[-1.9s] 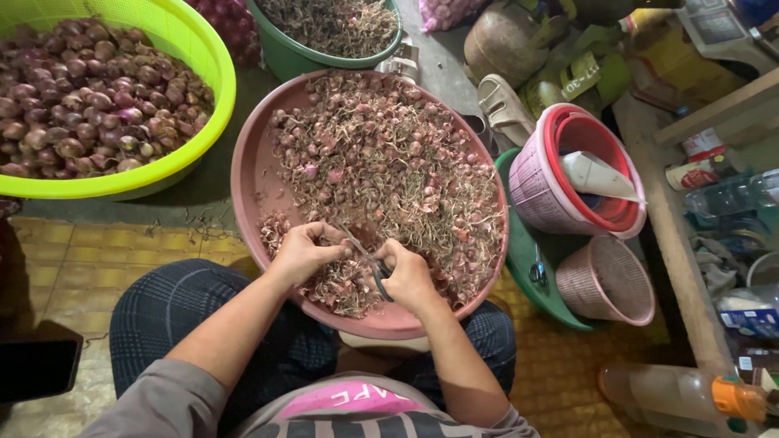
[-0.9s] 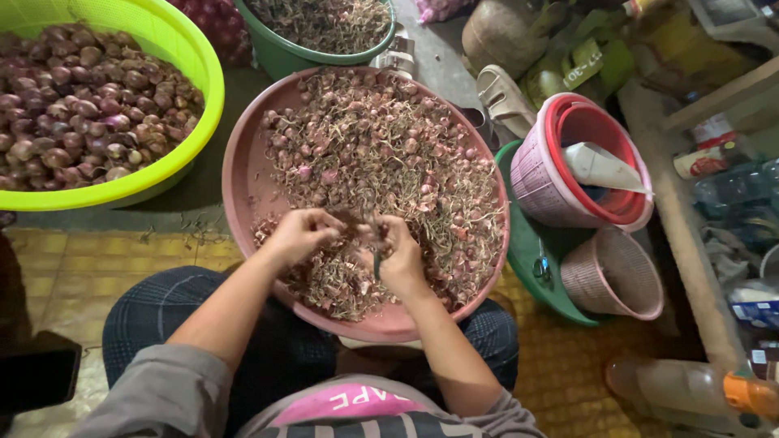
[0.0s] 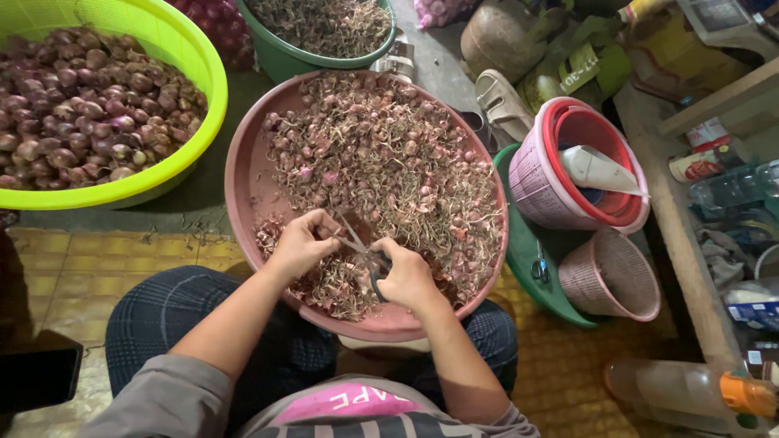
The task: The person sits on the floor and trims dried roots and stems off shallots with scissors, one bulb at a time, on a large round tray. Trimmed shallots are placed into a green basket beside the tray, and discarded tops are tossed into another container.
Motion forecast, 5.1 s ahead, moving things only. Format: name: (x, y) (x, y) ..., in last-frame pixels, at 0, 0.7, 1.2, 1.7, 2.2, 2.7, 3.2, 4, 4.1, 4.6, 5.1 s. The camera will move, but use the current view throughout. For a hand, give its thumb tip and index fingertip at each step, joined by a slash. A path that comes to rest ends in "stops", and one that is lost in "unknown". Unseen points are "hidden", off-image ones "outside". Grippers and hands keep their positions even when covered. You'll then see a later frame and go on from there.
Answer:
black-handled scissors: (369, 257) (370, 264) (374, 258) (395, 246) (403, 245) (402, 242) (390, 256) stops
left hand: (341, 242)/(337, 234) (341, 248)/(340, 245) (326, 230)/(321, 228) (328, 203)/(331, 206) (304, 187)/(315, 182) (355, 201)/(356, 194) (372, 237)/(364, 230) (361, 226)/(360, 214) (363, 229)/(362, 221) stops
right hand: (363, 278)/(376, 249) (359, 281)/(366, 268) (361, 274)/(369, 262) (381, 262)/(391, 251) (388, 256)/(396, 244) (385, 255)/(395, 243) (379, 274)/(390, 257) (376, 276)/(388, 255) (376, 275)/(388, 257) stops

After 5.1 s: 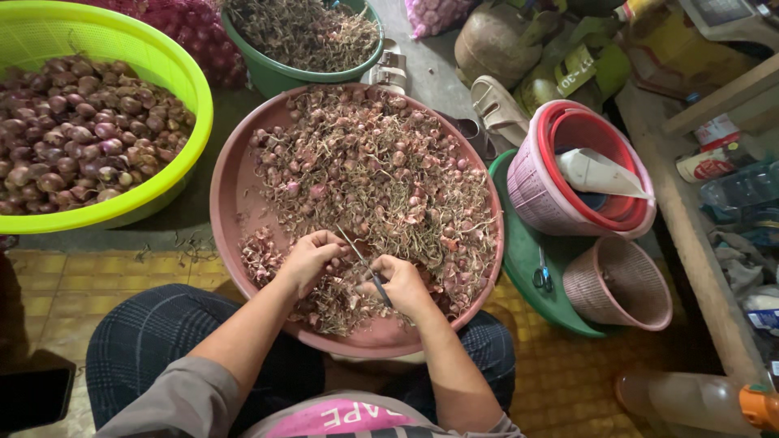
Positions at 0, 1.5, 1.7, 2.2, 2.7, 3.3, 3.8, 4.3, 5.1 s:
black-handled scissors: (371, 271) (381, 264) (378, 260) (390, 257) (357, 277) (363, 278) (354, 282) (364, 280) (361, 297)
pink-purple shallot: (335, 249) (346, 260) (347, 262) (343, 261) (329, 244) (329, 246) (324, 238) (324, 247) (325, 266)
left hand: (344, 245)/(345, 240) (349, 268)/(340, 251) (353, 274)/(345, 255) (350, 266)/(352, 250) (334, 251)/(327, 234) (330, 253)/(329, 236) (325, 241)/(323, 235) (329, 250)/(330, 241) (328, 264)/(338, 265)
right hand: (358, 288)/(369, 275) (353, 265)/(362, 239) (352, 258)/(365, 235) (364, 256)/(375, 238) (345, 297)/(370, 264) (354, 293)/(372, 270) (338, 299)/(367, 271) (352, 299)/(373, 276) (343, 307)/(360, 286)

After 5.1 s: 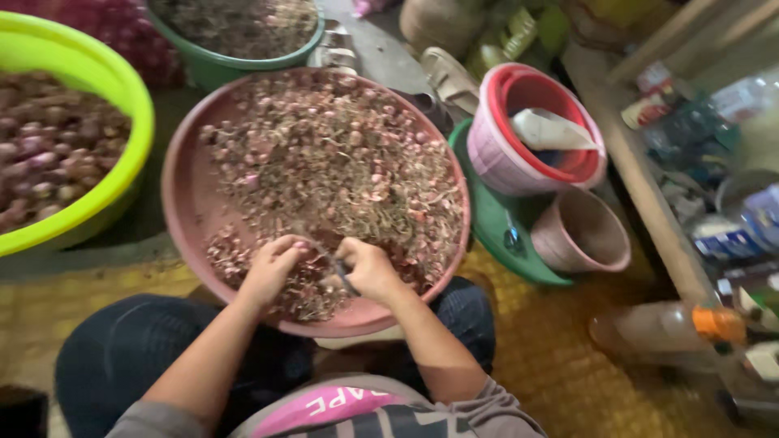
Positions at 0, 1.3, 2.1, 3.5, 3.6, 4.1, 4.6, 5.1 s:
black-handled scissors: (337, 266) (400, 204) hidden (473, 213) stops
blue and black scissors: (511, 234) (511, 234) (501, 209) (277, 175) (278, 175) (297, 175) (320, 191) (306, 198)
left hand: (303, 244)/(313, 245) (335, 183)/(325, 158) (332, 159)/(328, 147) (275, 153)/(277, 156) (276, 153)/(276, 157) (267, 168)/(267, 166) (264, 157)/(265, 146) (276, 161)/(279, 151)
right hand: (323, 283)/(337, 262) (389, 216)/(402, 196) (482, 214)/(492, 211) (294, 188)/(293, 158) (289, 188)/(279, 157) (299, 185)/(295, 162) (308, 198)/(314, 184) (296, 212)/(315, 191)

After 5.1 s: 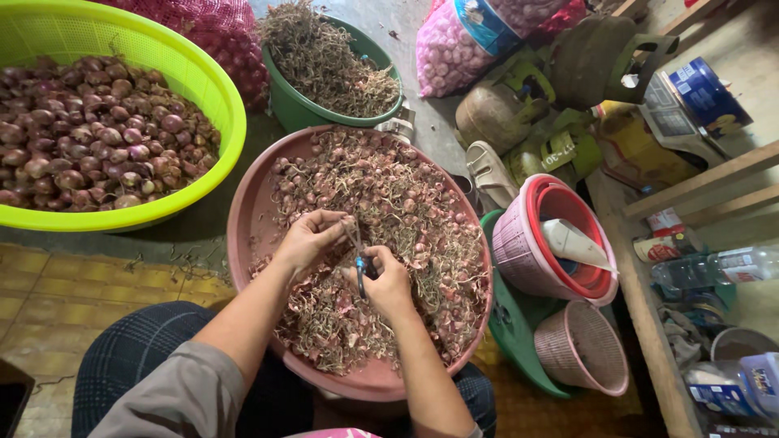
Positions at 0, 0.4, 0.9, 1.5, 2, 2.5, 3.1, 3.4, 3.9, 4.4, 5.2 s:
blue and black scissors: (359, 262) (363, 260) (384, 252) (395, 253) (396, 261) (363, 275) (365, 285) (362, 284) (366, 281) stops
small brownish shallot: (346, 223) (345, 231) (365, 250) (368, 257) hidden hidden hidden hidden hidden hidden hidden
small reddish shallot: hidden hidden hidden hidden hidden hidden hidden (327, 226) (341, 248) (342, 234) (346, 253)
left hand: (346, 222)/(349, 212) (355, 235)/(352, 222) (364, 254)/(363, 237) (364, 259)/(371, 246) (275, 188)/(264, 164) (309, 217)/(314, 207) (301, 227)/(305, 209) (332, 226)/(329, 223) (349, 249)/(350, 247) (339, 231)/(340, 225) (345, 246)/(347, 240)
right hand: (347, 272)/(366, 256) (353, 270)/(367, 257) (367, 256)/(384, 239) (378, 256)/(389, 238) (378, 261)/(396, 250) (344, 279)/(361, 267) (349, 292)/(363, 280) (345, 292)/(358, 278) (350, 287)/(361, 279) (355, 283)/(366, 273) (355, 287)/(366, 281)

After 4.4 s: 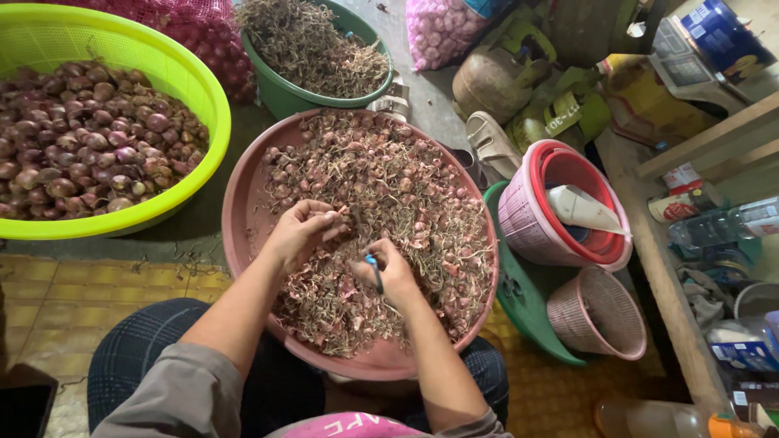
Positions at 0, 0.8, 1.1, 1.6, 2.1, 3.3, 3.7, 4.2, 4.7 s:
blue and black scissors: (371, 260) (369, 262) (380, 259) (375, 255) (378, 248) (394, 257) (389, 262) (386, 252) (246, 175)
small reddish shallot: (337, 215) (342, 234) hidden hidden hidden hidden hidden hidden hidden
small dry-skinned shallot: hidden hidden hidden (328, 222) (362, 245) hidden hidden hidden hidden
left hand: (333, 213)/(334, 207) (341, 228)/(343, 221) (292, 195)/(288, 191) (335, 221)/(327, 221) (362, 243)/(363, 242) (301, 210)/(293, 209) (135, 135)/(75, 115) (350, 241)/(338, 209) (262, 161)/(273, 157)
right hand: (354, 263)/(365, 253) (355, 268)/(367, 261) (363, 260)/(374, 253) (355, 259)/(374, 240) (365, 250)/(380, 232) (375, 259)/(392, 251) (370, 271)/(384, 252) (371, 254)/(391, 237) (327, 348)/(320, 294)

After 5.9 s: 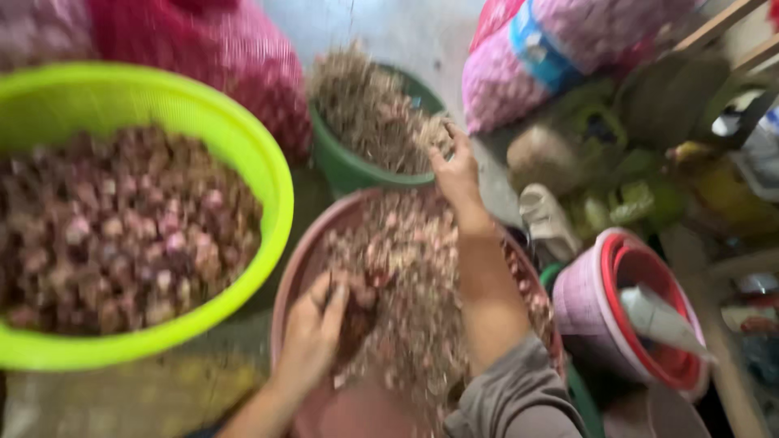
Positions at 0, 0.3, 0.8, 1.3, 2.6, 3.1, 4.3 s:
blue and black scissors: (321, 304) (302, 310) (303, 335) (299, 329) (306, 316) (334, 368) outside
handful of dried roots and skins: (436, 136) (434, 166) (434, 166) (434, 166) hidden hidden hidden
handful of shallot skins: (337, 387) (338, 369) (323, 436) (316, 412) (418, 140) hidden hidden
left hand: (342, 287)/(357, 288) (319, 291)/(333, 289) (326, 317)/(340, 317) (320, 311)/(333, 312) (324, 294)/(342, 298) (337, 319)/(361, 314) outside
right hand: (420, 138)/(440, 113) (347, 363)/(343, 338) outside/(344, 403) (310, 418)/(318, 365) (382, 140)/(399, 139) (344, 401)/(350, 353) outside

